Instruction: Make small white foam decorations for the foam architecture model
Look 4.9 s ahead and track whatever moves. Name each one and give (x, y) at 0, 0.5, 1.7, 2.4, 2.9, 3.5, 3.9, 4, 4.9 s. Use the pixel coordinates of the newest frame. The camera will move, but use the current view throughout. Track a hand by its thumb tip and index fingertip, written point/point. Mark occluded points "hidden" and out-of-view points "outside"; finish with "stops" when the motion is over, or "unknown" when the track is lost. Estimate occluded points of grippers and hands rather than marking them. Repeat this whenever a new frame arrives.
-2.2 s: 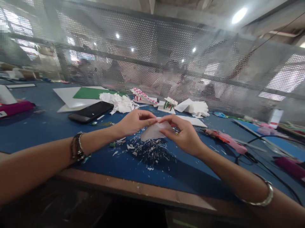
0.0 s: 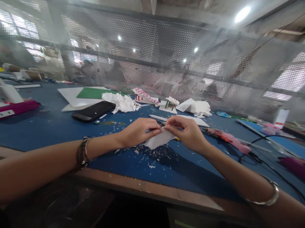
thin white foam sheet: (159, 138) (159, 139) (158, 139) (155, 136) (158, 139) (161, 139) (165, 142) (165, 142) (166, 145)
left hand: (161, 131)/(160, 136) (160, 132)/(156, 138) (161, 130)/(160, 134) (161, 128)/(159, 132) (160, 128)/(160, 133) (158, 125)/(159, 127) (160, 127)/(160, 129) stops
right hand: (165, 127)/(166, 129) (164, 129)/(165, 131) (164, 131)/(166, 133) (162, 132)/(159, 131) (163, 130)/(162, 133) (164, 128)/(162, 127) (163, 126)/(164, 127) (164, 126)/(164, 127) (165, 128)/(169, 129)

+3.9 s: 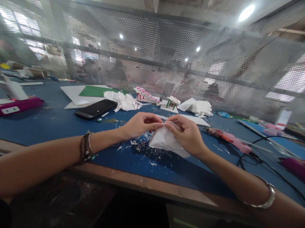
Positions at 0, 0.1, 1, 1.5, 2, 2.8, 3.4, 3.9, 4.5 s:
thin white foam sheet: (167, 140) (167, 141) (168, 143) (169, 143) (168, 145) (167, 145) (169, 147) (176, 145) (174, 148)

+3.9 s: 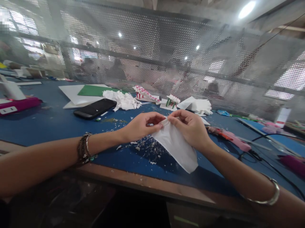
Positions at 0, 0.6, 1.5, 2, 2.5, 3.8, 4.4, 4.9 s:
thin white foam sheet: (176, 144) (174, 147) (167, 146) (168, 147) (171, 149) (166, 147) stops
left hand: (164, 126)/(166, 122) (165, 126)/(163, 125) (165, 124)/(161, 125) (165, 123)/(164, 125) (166, 126)/(166, 128) (163, 122)/(159, 125) (163, 124)/(163, 125) (164, 125)/(163, 127)
right hand: (168, 119)/(169, 122) (165, 124)/(164, 127) (166, 122)/(166, 124) (166, 123)/(167, 124) (168, 125)/(168, 126) (165, 126)/(163, 124) (166, 126)/(165, 128) (169, 124)/(168, 125)

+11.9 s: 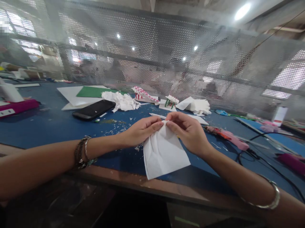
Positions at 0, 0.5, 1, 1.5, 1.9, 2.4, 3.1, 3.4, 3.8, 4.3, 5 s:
thin white foam sheet: (164, 153) (173, 144) (152, 153) (169, 157) (166, 158) (164, 159) (162, 158) (163, 155) (162, 152) (167, 156) (166, 155)
left hand: (163, 124)/(160, 132) (157, 116)/(163, 122) (163, 126)/(163, 132) (162, 123)/(166, 133) (162, 126)/(165, 127) (168, 124)/(161, 130) (166, 136)/(158, 140) (166, 133)/(162, 131) (165, 128)/(161, 128) (166, 127)/(159, 127) (165, 127)/(160, 126)
right hand: (167, 123)/(167, 123) (174, 119)/(174, 120) (162, 130)/(158, 131) (167, 128)/(164, 130) (165, 128)/(162, 128) (165, 127)/(170, 128) (162, 133)/(160, 133) (164, 129)/(162, 130) (166, 126)/(168, 126) (167, 124)/(170, 122) (165, 130)/(161, 127)

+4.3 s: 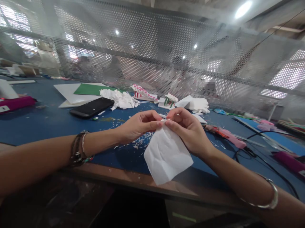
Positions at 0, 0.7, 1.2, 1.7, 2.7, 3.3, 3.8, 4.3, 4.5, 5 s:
thin white foam sheet: (166, 154) (165, 153) (162, 151) (169, 151) (170, 151) (162, 152) (171, 158) (165, 149) (166, 148) (167, 145)
left hand: (165, 125)/(158, 124) (164, 125)/(159, 124) (163, 126)/(161, 126) (163, 126)/(160, 123) (163, 129)/(161, 128) (163, 127)/(161, 126) (164, 128)/(160, 127) (163, 129)/(161, 128) (163, 130)/(161, 128) (164, 132)/(164, 127)
right hand: (166, 121)/(169, 120) (164, 127)/(161, 125) (164, 127)/(161, 125) (167, 126)/(163, 126) (167, 128)/(162, 129) (163, 132)/(160, 128) (165, 126)/(165, 129) (164, 130)/(162, 129) (164, 129)/(163, 130) (165, 128)/(165, 128)

